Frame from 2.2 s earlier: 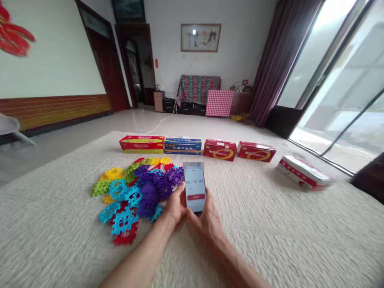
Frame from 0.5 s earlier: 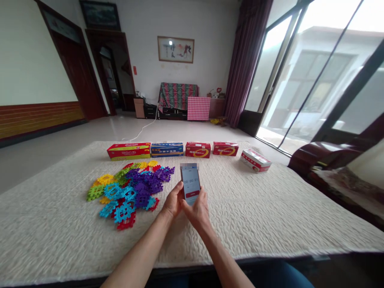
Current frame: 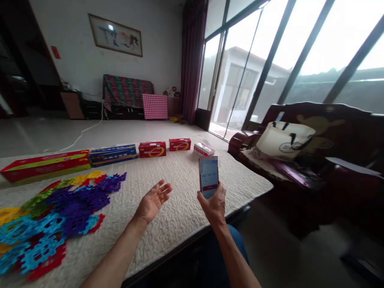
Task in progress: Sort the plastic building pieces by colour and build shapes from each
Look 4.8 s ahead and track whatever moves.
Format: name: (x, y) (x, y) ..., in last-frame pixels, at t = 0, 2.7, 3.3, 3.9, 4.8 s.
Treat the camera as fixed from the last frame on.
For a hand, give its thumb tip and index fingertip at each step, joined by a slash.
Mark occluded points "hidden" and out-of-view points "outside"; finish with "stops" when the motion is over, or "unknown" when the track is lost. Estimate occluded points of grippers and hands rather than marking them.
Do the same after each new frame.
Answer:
pile of colourful plastic building pieces: (60, 212) (60, 212) (62, 205) (73, 197) (72, 199)
left hand: (160, 186)/(164, 181) (79, 223)/(74, 209) (61, 233)/(44, 215) (90, 192)/(84, 175) (100, 189)/(96, 179)
right hand: (200, 191)/(216, 179) (190, 189)/(189, 178) (103, 194)/(110, 173) (113, 183)/(114, 176) (111, 181)/(116, 175)

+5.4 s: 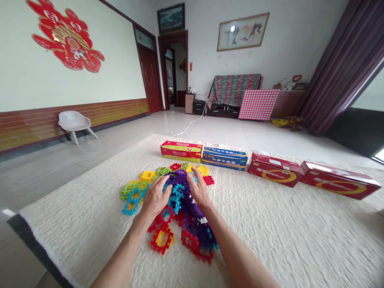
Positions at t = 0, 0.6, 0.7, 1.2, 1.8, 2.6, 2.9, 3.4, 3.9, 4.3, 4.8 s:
pile of colourful plastic building pieces: (174, 202) (165, 195) (160, 191) (143, 193) (140, 195) (133, 195) (132, 197) (124, 202) (122, 198) (115, 197) (117, 196)
left hand: (171, 185)/(172, 176) (204, 241)/(207, 220) (195, 231)/(197, 212) (177, 193)/(179, 183) (176, 192)/(178, 188) (171, 171)/(171, 170) (173, 174)/(174, 170) (164, 184)/(166, 178) (150, 227)/(159, 214) (149, 189)/(154, 179) (158, 196)/(162, 189)
right hand: (191, 175)/(192, 168) (187, 170)/(188, 167) (181, 170)/(183, 168) (209, 173)/(206, 171) (217, 192)/(213, 188) stops

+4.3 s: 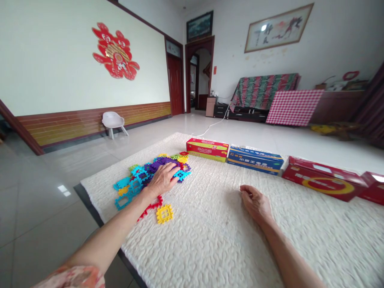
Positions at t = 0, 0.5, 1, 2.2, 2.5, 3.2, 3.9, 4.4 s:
left hand: (177, 178)/(181, 170) (185, 186)/(189, 180) (166, 206)/(171, 195) (183, 175)/(186, 173) (175, 167)/(174, 162) (177, 172)/(179, 170) (184, 165)/(185, 165) (185, 163)/(183, 167)
right hand: (244, 192)/(240, 189) (244, 192)/(240, 189) (242, 201)/(236, 196) (241, 201)/(236, 199) stops

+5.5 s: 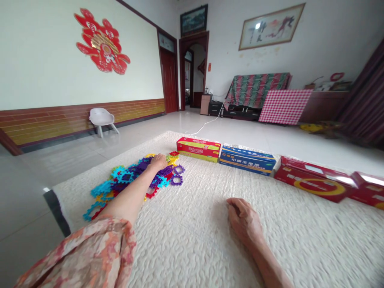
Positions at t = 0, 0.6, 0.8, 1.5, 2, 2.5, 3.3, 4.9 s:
pile of colourful plastic building pieces: (138, 180) (149, 179) (152, 180) (149, 187) (157, 187) (159, 188) (190, 190) (250, 220)
left hand: (167, 162)/(166, 162) (159, 153)/(158, 154) (158, 157)/(154, 156) (186, 167)/(185, 164) (116, 160)/(118, 162) (131, 162)/(135, 164) (175, 158)/(178, 163) (139, 174)/(135, 173)
right hand: (232, 206)/(227, 204) (232, 206)/(227, 203) (232, 206)/(227, 204) (232, 206)/(227, 203) (231, 207)/(227, 204) (231, 206)/(227, 204) (236, 203)/(233, 196) (214, 214)/(208, 210)

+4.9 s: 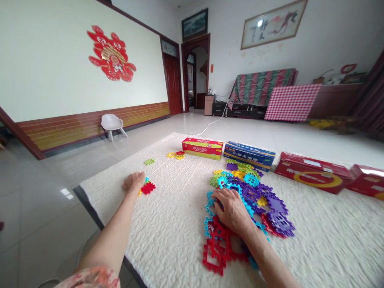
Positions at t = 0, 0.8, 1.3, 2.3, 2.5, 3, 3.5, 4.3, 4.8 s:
pile of colourful plastic building pieces: (247, 206) (244, 201) (240, 201) (240, 209) (239, 207) (241, 203) (251, 212) (246, 213) (243, 212)
red square frame piece: hidden hidden hidden hidden hidden hidden hidden (312, 219) (307, 228)
solid red square piece: (148, 188) (148, 188) (148, 188) (179, 192) (194, 189) hidden hidden hidden hidden
left hand: (149, 171)/(146, 171) (165, 154)/(165, 159) (184, 156)/(182, 156) (171, 182)/(172, 180) (191, 179)/(192, 178) (211, 182)/(213, 178) (257, 192)/(259, 191) (230, 174)/(232, 171) (210, 176)/(210, 170)
right hand: (216, 202)/(211, 199) (219, 199)/(213, 199) (218, 200)/(214, 200) (205, 269)/(204, 250) (215, 256)/(213, 247) (267, 250)/(256, 242) (303, 228)/(295, 213) (324, 226)/(314, 219) (322, 239)/(298, 219)

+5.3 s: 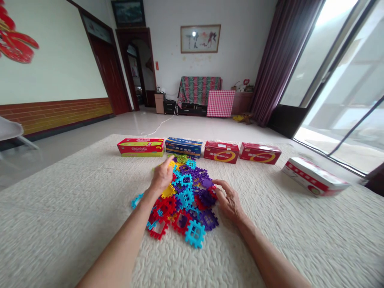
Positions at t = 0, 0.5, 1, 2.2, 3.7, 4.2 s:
yellow square frame piece: hidden (203, 189) (200, 189) (236, 188) (244, 171) (244, 171)
left hand: (170, 167)/(173, 157) (188, 186)/(203, 174) (191, 184)/(196, 184) stops
right hand: (219, 189)/(212, 184) (214, 191)/(209, 184) (201, 197)/(199, 192) (242, 196)/(235, 181) (235, 197)/(232, 195) (231, 219)/(226, 215)

